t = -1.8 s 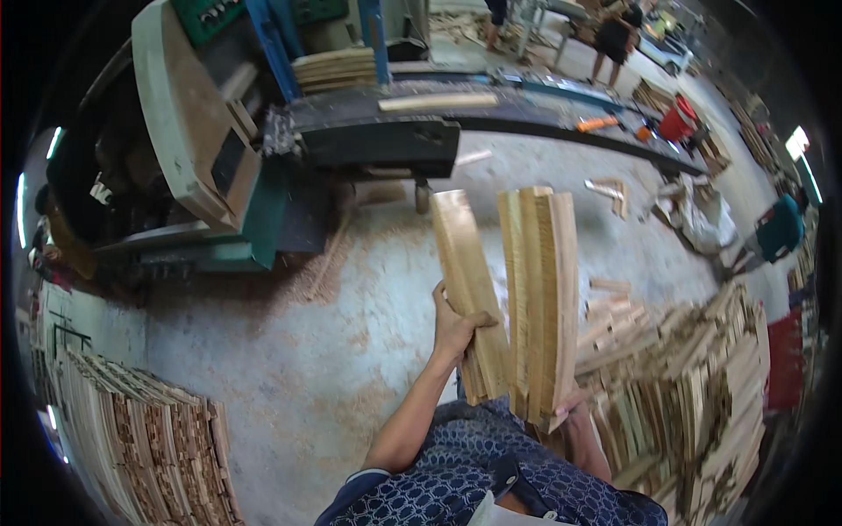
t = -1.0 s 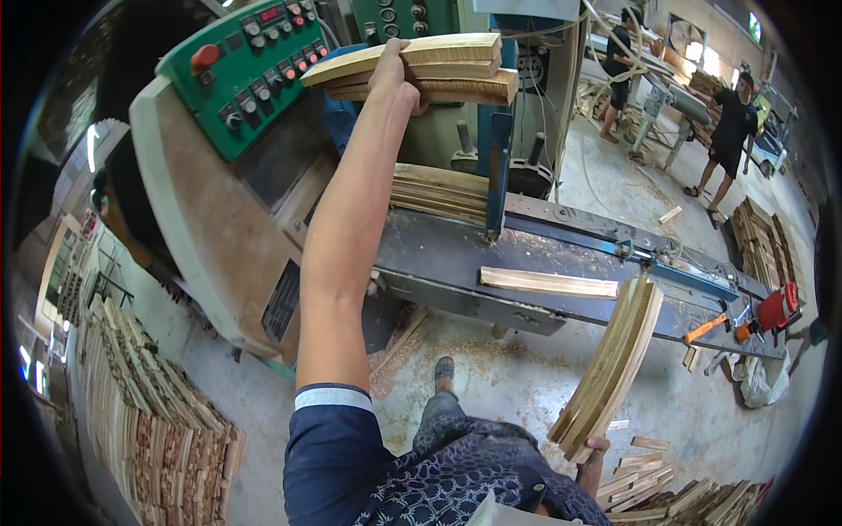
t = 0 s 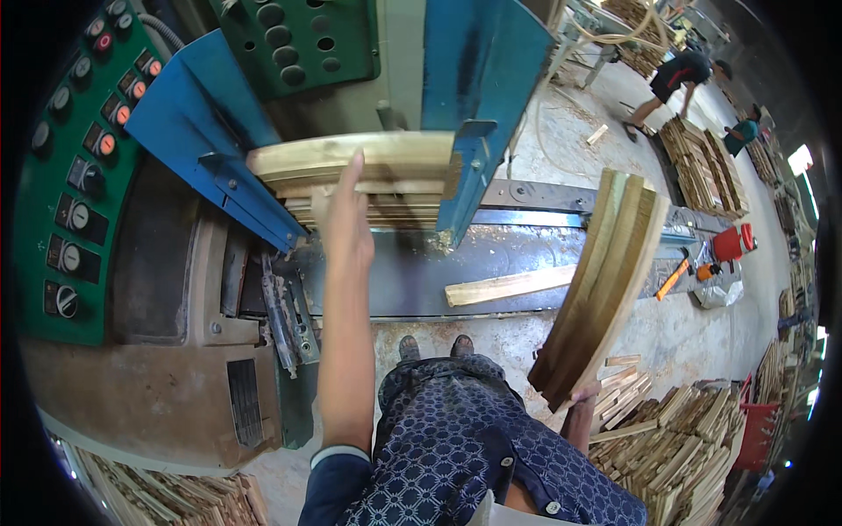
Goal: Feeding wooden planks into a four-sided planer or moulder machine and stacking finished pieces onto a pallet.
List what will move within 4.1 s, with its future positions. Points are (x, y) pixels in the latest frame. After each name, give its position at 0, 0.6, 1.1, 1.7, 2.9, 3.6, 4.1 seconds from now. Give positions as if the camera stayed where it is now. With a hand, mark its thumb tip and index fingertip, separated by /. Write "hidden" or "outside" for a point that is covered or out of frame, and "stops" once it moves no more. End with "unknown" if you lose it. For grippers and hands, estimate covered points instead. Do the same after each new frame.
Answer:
bundle of curved wooden planks: (355, 164) (300, 188) (300, 188) (300, 188) hidden hidden hidden
bundle of curved wooden planks: (603, 289) (378, 159) (323, 83) (349, 85) (353, 141) stops
single pale wooden plank: (513, 284) (513, 284) (513, 284) (513, 284) (513, 284) (512, 284) (412, 269)
left hand: (353, 158)/(336, 160) (482, 198)/(444, 172) (339, 31)/(331, 47) (350, 47)/(350, 56) (396, 276)/(395, 273) (344, 227)/(343, 220) (349, 238)/(341, 231)
right hand: (580, 396)/(574, 329) (569, 251)/(501, 192) (574, 216)/(553, 200) (580, 234)/(564, 223) unknown

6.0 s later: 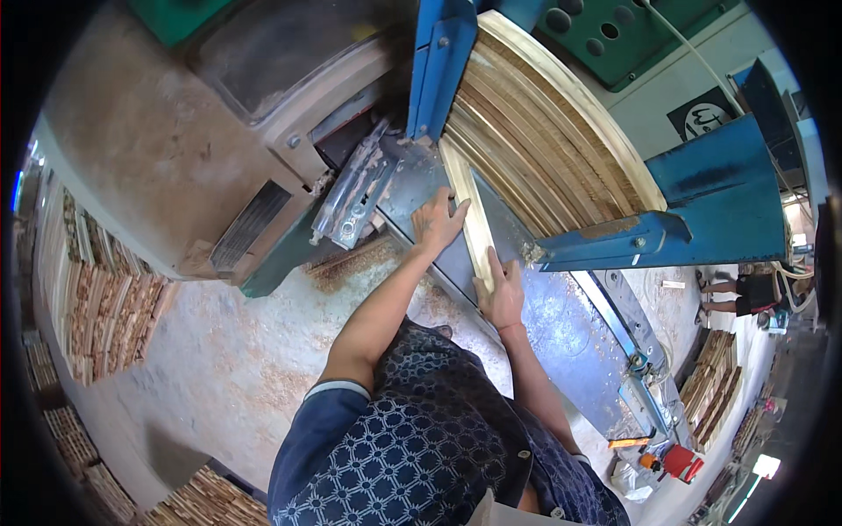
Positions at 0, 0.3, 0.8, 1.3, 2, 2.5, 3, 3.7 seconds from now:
single pale wooden plank: (471, 217) (486, 268) (510, 297) (508, 299) (499, 289) (510, 297) stops
left hand: (464, 205)/(450, 197) (463, 202)/(450, 194) (469, 217)/(468, 212) (464, 217)/(463, 214) (462, 206)/(457, 203) (456, 209)/(455, 206) (459, 216)/(457, 214) (460, 216)/(460, 214)
right hand: (480, 286)/(494, 256) (508, 348)/(521, 317) (648, 306)/(663, 298) unknown

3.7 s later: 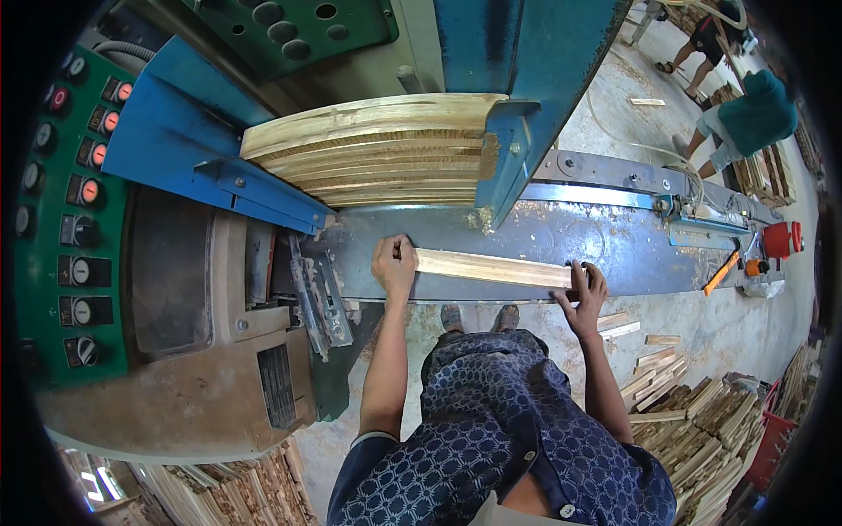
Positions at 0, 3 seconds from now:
right hand: (556, 291)/(576, 262) (265, 69)/(275, 36)

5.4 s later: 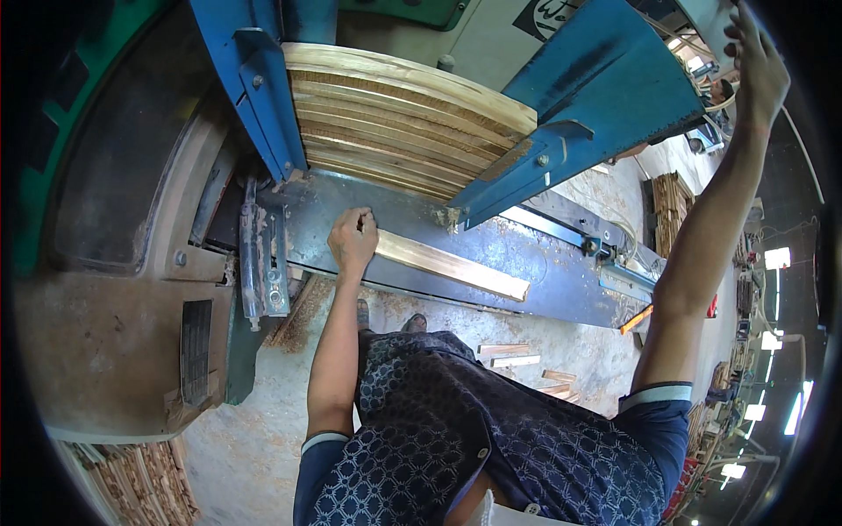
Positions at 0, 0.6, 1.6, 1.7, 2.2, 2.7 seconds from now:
single pale wooden plank: (447, 264) (445, 264) (447, 264) (449, 264) (486, 269) (499, 277)
left hand: (367, 216)/(366, 213) (370, 218)/(370, 215) (369, 217)/(367, 214) (369, 217)/(367, 214) (391, 243)/(391, 235) (444, 284)/(452, 278)

